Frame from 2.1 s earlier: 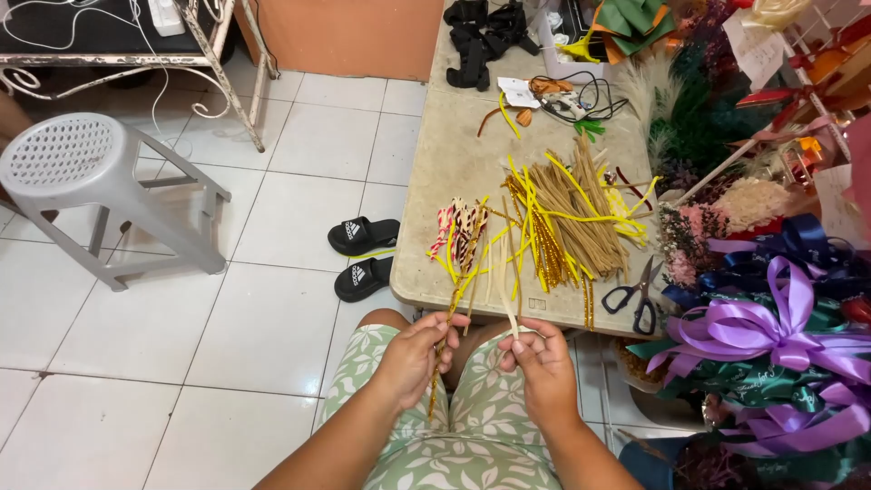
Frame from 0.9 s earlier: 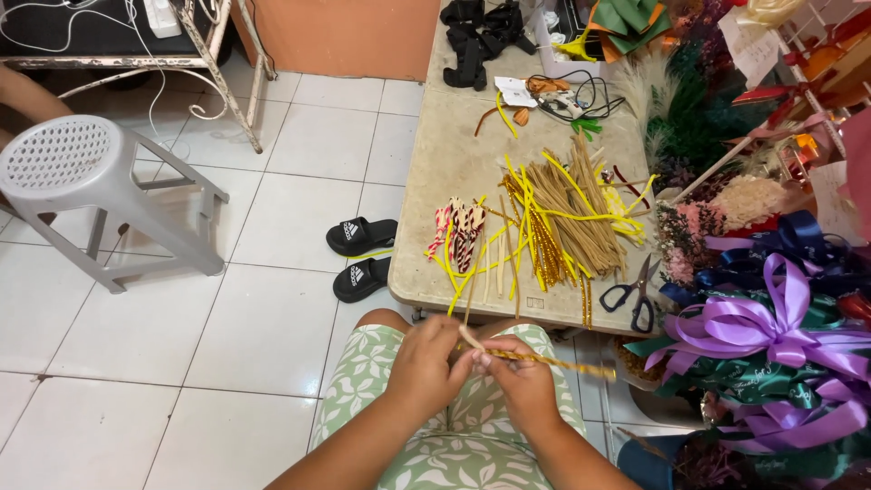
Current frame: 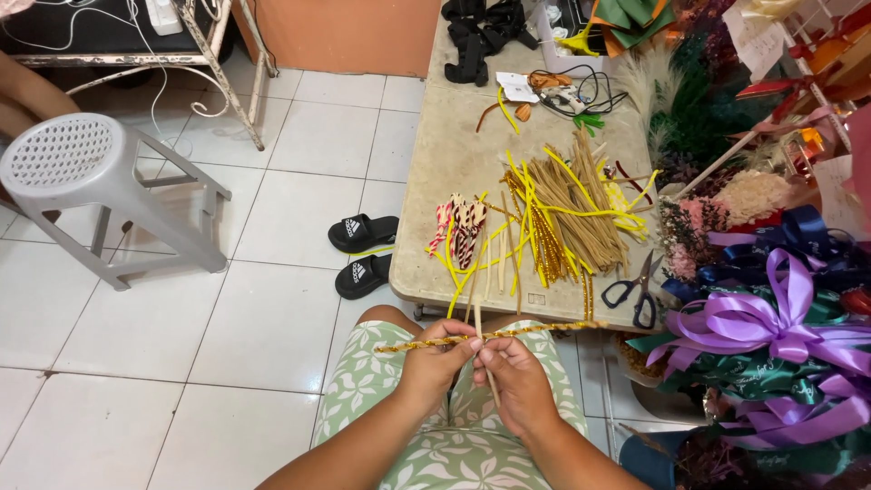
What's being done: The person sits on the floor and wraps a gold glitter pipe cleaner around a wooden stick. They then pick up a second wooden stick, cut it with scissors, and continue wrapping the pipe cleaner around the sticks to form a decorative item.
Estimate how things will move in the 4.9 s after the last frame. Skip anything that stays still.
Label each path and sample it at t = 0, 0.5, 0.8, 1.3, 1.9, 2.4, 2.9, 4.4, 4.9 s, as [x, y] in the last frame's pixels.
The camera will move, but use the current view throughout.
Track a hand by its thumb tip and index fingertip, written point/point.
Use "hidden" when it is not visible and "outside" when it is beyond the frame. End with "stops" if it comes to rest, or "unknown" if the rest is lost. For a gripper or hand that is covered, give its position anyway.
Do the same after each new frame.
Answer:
gold glitter twisted pipe cleaner: [487, 336] [491, 343] [494, 345] [495, 343] [495, 347] [498, 351] stops
cream pipe cleaner stick: [479, 335] [477, 351] [480, 349] [474, 349] [476, 348] [479, 347] [480, 351] [477, 349] [485, 352]
left hand: [478, 342]/[472, 336] [474, 344]/[469, 341] [480, 352]/[477, 339] [475, 345]/[473, 339] [477, 342]/[473, 340] [480, 344]/[478, 344] [483, 348]/[479, 356] [481, 345]/[474, 345] [486, 353]/[481, 353]
right hand: [484, 352]/[486, 351] [493, 348]/[496, 323] [497, 348]/[495, 339] [500, 348]/[497, 341] [494, 349]/[492, 345] [486, 354]/[483, 339] [486, 362]/[481, 337] [492, 356]/[490, 342] [495, 358]/[485, 344]

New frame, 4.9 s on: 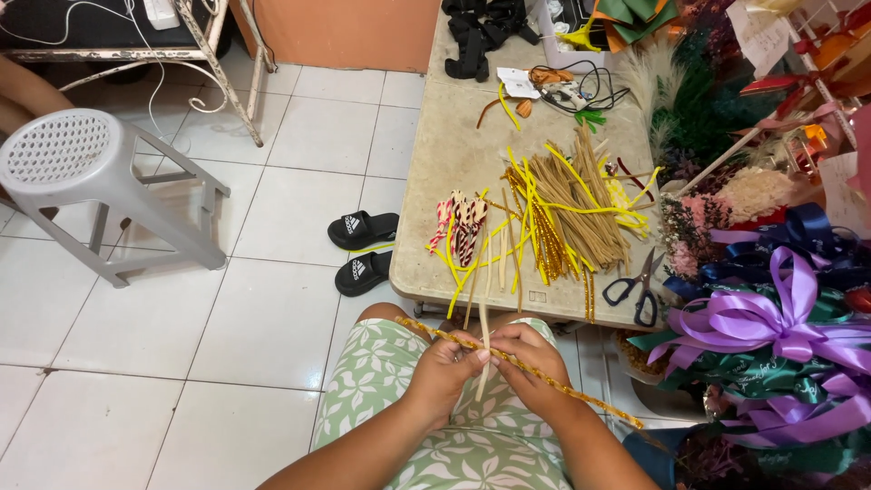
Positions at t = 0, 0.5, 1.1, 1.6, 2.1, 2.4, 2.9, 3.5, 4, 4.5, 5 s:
cream pipe cleaner stick: [486, 351] [485, 357] [483, 361] [491, 360] [490, 356] [494, 337] [493, 356] [482, 375] [484, 359] stops
left hand: [487, 352]/[483, 353] [486, 354]/[474, 356] [479, 345]/[478, 347] [485, 353]/[484, 350] [489, 357]/[474, 350] [484, 348]/[475, 340] [485, 346]/[476, 340] [492, 357]/[486, 346] [485, 347]/[478, 344] [478, 336]/[471, 332] [479, 348]/[476, 359]

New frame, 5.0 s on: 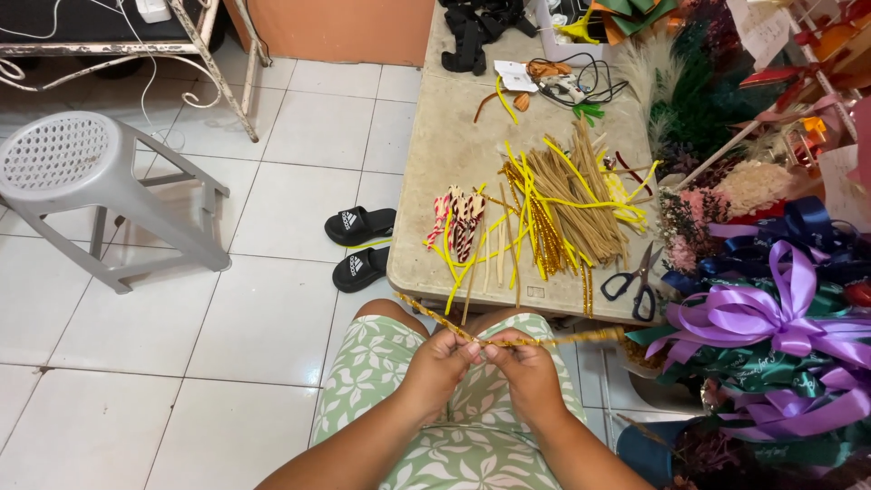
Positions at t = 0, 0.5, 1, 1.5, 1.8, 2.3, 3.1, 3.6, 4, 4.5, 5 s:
gold glitter twisted pipe cleaner: [490, 343] [487, 341] [436, 306] [433, 306] [431, 306] [426, 302] [475, 338] [476, 340] [477, 335] [477, 335] [480, 344]
cream pipe cleaner stick: [480, 348] [481, 348] [431, 318] [428, 321] [427, 330] [432, 330] [472, 356] [471, 356] [472, 342] [474, 342] [476, 350]
cream pipe cleaner stick: [501, 255] [501, 255] [501, 255] [501, 255] [501, 255] [472, 326] [488, 317] [487, 322] [488, 323] [482, 317] [485, 337]
left hand: [476, 344]/[474, 355] [477, 344]/[485, 363] [424, 311]/[443, 318] [421, 310]/[441, 318] [419, 312]/[438, 319] [418, 307]/[440, 311] [483, 351]/[495, 360] [485, 349]/[498, 362] [480, 344]/[485, 360] [482, 345]/[490, 363] [477, 355]/[478, 369]
right hand: [487, 348]/[488, 345] [488, 345]/[485, 344] [494, 307]/[493, 284] [490, 295]/[497, 284] [514, 281]/[510, 272] [501, 324]/[524, 338] [487, 337]/[476, 321] [487, 342]/[471, 330] [489, 338]/[491, 336] [487, 337]/[485, 330] [498, 347]/[496, 347]

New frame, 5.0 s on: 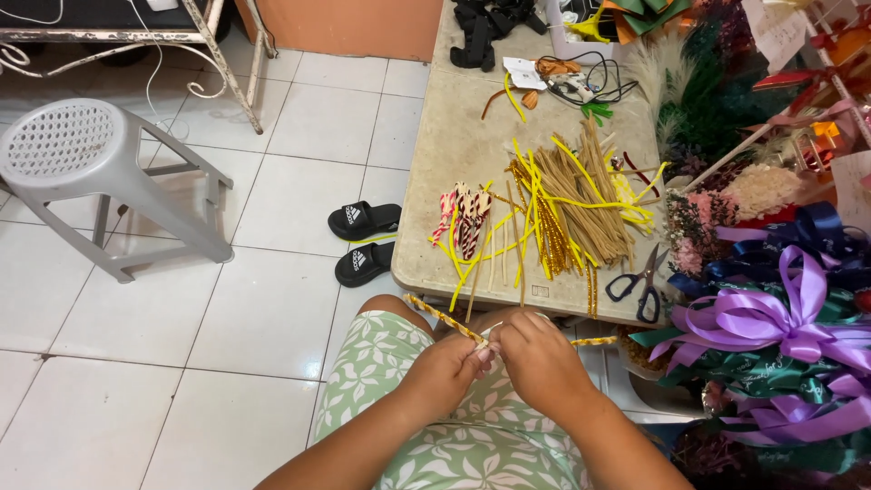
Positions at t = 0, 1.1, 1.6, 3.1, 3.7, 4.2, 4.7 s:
gold glitter twisted pipe cleaner: [485, 343] [486, 338] [486, 338] [488, 348] [443, 311] [457, 317] [429, 294]
cream pipe cleaner stick: [480, 348] [477, 342] [480, 345] [483, 354] [436, 315] [446, 327] [422, 304]
cream pipe cleaner stick: [490, 336] [479, 365] [497, 348] [487, 356] [442, 317] [453, 333] [430, 309]
cream pipe cleaner stick: [493, 257] [493, 257] [493, 257] [493, 257] [493, 257] [493, 257] [487, 314]
left hand: [481, 353]/[482, 368] [484, 339]/[476, 344] [486, 341]/[482, 347] [494, 362]/[487, 379] [439, 317]/[456, 328] [453, 327]/[471, 330] [431, 303]/[447, 300]
right hand: [502, 346]/[501, 346] [496, 351]/[486, 348] [498, 348]/[500, 352] [495, 346]/[490, 347] [532, 295]/[531, 281] [502, 302]/[506, 288] [515, 304]/[527, 313]

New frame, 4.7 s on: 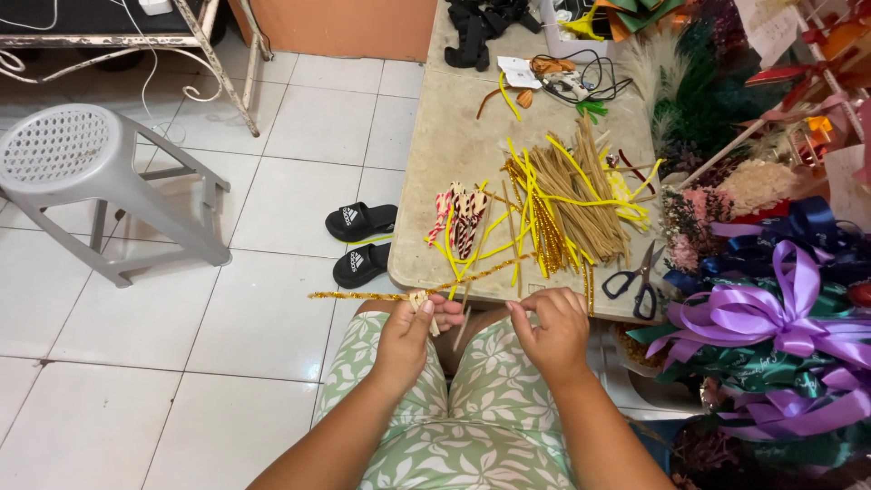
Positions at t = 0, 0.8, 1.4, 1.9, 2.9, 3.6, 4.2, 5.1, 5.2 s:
gold glitter twisted pipe cleaner: [425, 294] [470, 331] [473, 335] [475, 338] [476, 339] [475, 343] stops
cream pipe cleaner stick: [418, 305] [461, 338] [469, 346] [471, 348] [470, 344] [470, 348] [480, 354] [477, 346] [476, 347]
cream pipe cleaner stick: [426, 309] [466, 339] [474, 351] [475, 353] [476, 347] [476, 350] [484, 352] [481, 346] [480, 346]
cream pipe cleaner stick: [483, 313] [489, 327] [492, 318] [495, 319] [480, 320] [488, 357] [501, 337] [486, 347] [484, 347]
left hand: [427, 303]/[443, 300] [471, 342]/[472, 361] [483, 350]/[493, 354] [487, 351]/[497, 360] [482, 346]/[491, 356] [483, 352]/[482, 378] [487, 359]/[492, 362] [475, 350]/[468, 357] [476, 351]/[463, 363]
right hand: [511, 303]/[523, 312] [493, 329]/[491, 300] [483, 332]/[479, 314] [484, 335]/[483, 315] [497, 339]/[481, 326] [496, 355]/[482, 337] [496, 345]/[496, 350] [492, 341]/[487, 341] [489, 343]/[486, 342]

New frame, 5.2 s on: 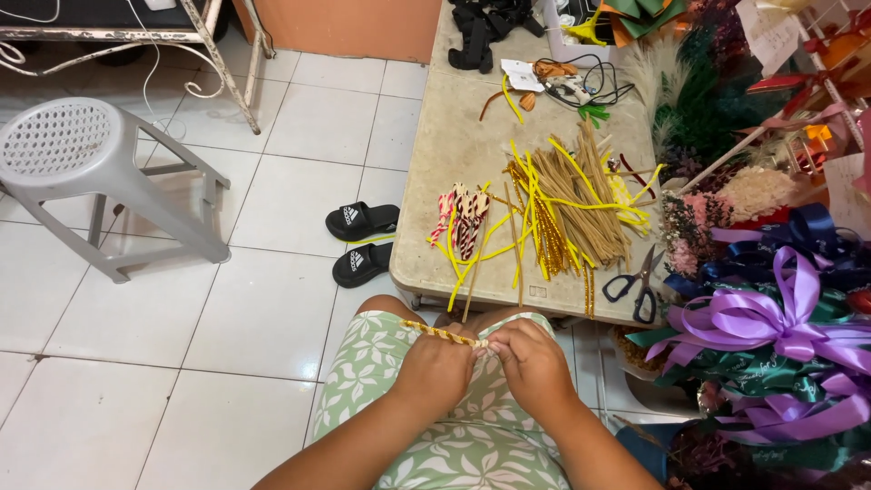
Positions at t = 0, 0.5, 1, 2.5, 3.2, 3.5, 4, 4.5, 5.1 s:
gold glitter twisted pipe cleaner: [483, 344] [481, 342] [482, 341] [512, 247] [512, 247] [512, 247] hidden hidden hidden
cream pipe cleaner stick: [479, 346] [477, 350] [478, 357] [493, 257] stops
cream pipe cleaner stick: [483, 346] [480, 351] [482, 358] [499, 258] stops
cream pipe cleaner stick: [489, 346] [484, 351] [487, 359] [504, 260] stops
bundle of tan and yellow pipe cleaners: [577, 201] [577, 201] [577, 201] [561, 195] [564, 191] [558, 191] [538, 191] [536, 187] [582, 193]
left hand: [479, 350]/[467, 362] [482, 361]/[477, 381] [488, 365]/[488, 389] [472, 356]/[473, 368] [467, 351]/[465, 363] stops
right hand: [494, 342]/[491, 341] [484, 348]/[479, 346] [487, 345]/[485, 345] [533, 270]/[537, 251] [585, 231]/[641, 233] [576, 243]/[580, 220] [540, 260]/[532, 242] [545, 252]/[529, 233] [637, 258]/[640, 255]

